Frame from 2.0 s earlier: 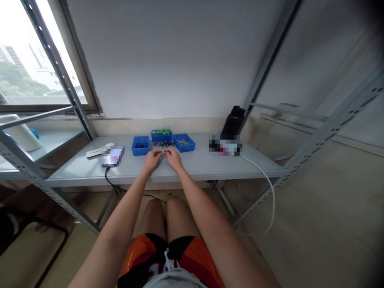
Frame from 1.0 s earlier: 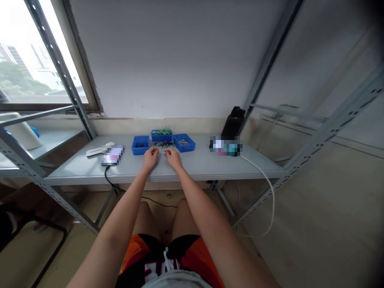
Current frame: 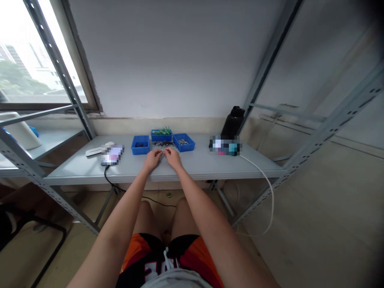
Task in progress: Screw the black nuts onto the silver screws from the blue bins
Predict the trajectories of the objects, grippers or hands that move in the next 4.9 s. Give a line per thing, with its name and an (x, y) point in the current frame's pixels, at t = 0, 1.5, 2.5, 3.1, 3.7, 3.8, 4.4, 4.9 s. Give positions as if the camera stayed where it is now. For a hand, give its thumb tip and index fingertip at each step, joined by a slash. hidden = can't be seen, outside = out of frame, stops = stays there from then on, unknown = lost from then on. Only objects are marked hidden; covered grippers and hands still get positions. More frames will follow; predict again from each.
left hand: (162, 153)/(164, 154) (157, 149)/(159, 151) (156, 151)/(158, 149) (156, 151)/(158, 149) (153, 151)/(155, 148) (153, 152)/(156, 148) (155, 152)/(158, 150) (161, 155)/(163, 156)
right hand: (164, 150)/(163, 152) (169, 153)/(165, 151) (172, 150)/(176, 140) (172, 150)/(172, 144) (166, 153)/(163, 149) (164, 152)/(159, 149) (166, 149)/(163, 150) (165, 148)/(165, 149)

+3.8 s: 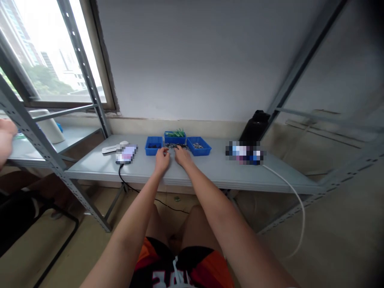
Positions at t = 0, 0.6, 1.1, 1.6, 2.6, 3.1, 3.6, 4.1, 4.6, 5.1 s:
left hand: (166, 153)/(169, 150) (168, 154)/(171, 151) (174, 157)/(176, 158) (171, 152)/(172, 153) (171, 152)/(172, 153) (173, 152)/(174, 153) (171, 153)/(173, 152) (173, 154)/(175, 153) (175, 153)/(175, 152) (172, 152)/(172, 152)

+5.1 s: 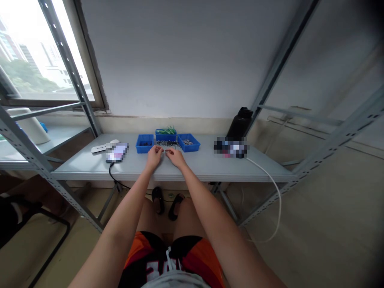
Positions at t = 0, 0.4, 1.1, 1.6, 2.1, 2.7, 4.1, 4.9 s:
silver screw: (165, 150) (167, 150) (169, 148) (173, 144) hidden hidden hidden hidden
right hand: (166, 152)/(164, 152) (167, 151)/(165, 154) (170, 150)/(167, 151) (175, 150)/(173, 144) (170, 152)/(170, 149) (170, 151)/(168, 152) (165, 150)/(164, 153) (166, 151)/(165, 154)

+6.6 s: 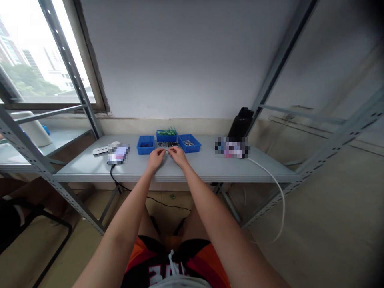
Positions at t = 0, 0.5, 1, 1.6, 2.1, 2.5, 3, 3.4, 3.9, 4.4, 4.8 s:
left hand: (165, 151)/(167, 151) (163, 151)/(166, 150) (163, 150)/(166, 150) (164, 150)/(166, 150) (154, 144)/(153, 140) (160, 155)/(163, 154) (160, 156)/(163, 154) (160, 156)/(163, 154) (160, 156)/(163, 154) (160, 156)/(163, 154) (158, 154)/(161, 150)
right hand: (168, 150)/(168, 152) (167, 151)/(167, 153) (167, 152)/(167, 153) (169, 149)/(168, 150) (174, 150)/(172, 150) (172, 152)/(171, 151) (174, 147)/(173, 147) (176, 148)/(174, 147) (176, 147)/(176, 146) (179, 147)/(176, 147) (169, 154)/(166, 149)

